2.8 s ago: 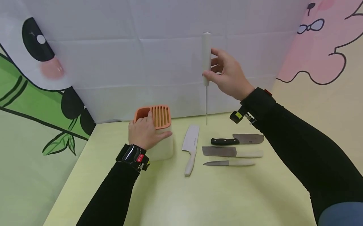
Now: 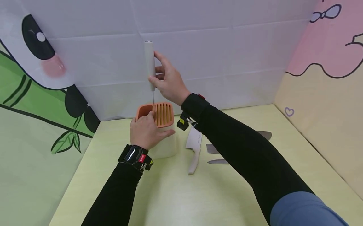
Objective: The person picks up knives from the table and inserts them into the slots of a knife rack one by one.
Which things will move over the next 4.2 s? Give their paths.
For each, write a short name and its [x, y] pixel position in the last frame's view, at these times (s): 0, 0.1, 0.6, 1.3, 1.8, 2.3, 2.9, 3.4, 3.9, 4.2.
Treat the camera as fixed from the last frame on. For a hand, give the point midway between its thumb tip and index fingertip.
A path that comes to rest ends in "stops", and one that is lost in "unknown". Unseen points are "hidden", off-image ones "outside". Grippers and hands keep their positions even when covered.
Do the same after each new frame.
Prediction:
long steel knife with white handle: [152, 85] [152, 86] [151, 94] [152, 101] [153, 103] [152, 101] stops
right hand: [146, 66] [146, 68] [146, 80] [147, 92] [147, 94] [149, 97] [149, 99] [153, 94] [192, 98] [202, 109]

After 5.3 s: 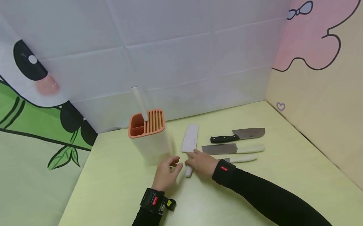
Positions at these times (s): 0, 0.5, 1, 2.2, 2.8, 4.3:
all-white broad-bladed knife: [190, 147] [189, 150] [189, 151] [187, 151] [186, 146] [198, 137]
left hand: [177, 160] [176, 160] [178, 159] [169, 150] [172, 138] [191, 145]
right hand: [186, 164] [184, 169] [184, 169] [180, 168] [179, 155] [192, 128]

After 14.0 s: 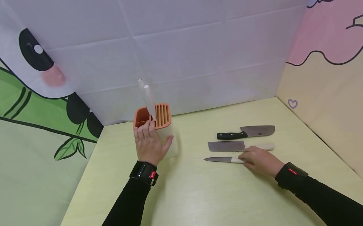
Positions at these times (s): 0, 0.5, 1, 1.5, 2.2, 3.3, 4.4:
small narrow knife with white handle: [231, 160] [224, 161] [223, 157] [219, 157] [220, 150] [227, 142] [228, 139]
left hand: [158, 128] [158, 129] [160, 126] [160, 126] [159, 127] [219, 147] [215, 143]
right hand: [236, 162] [228, 163] [230, 159] [225, 158] [224, 149] [225, 134] [221, 122]

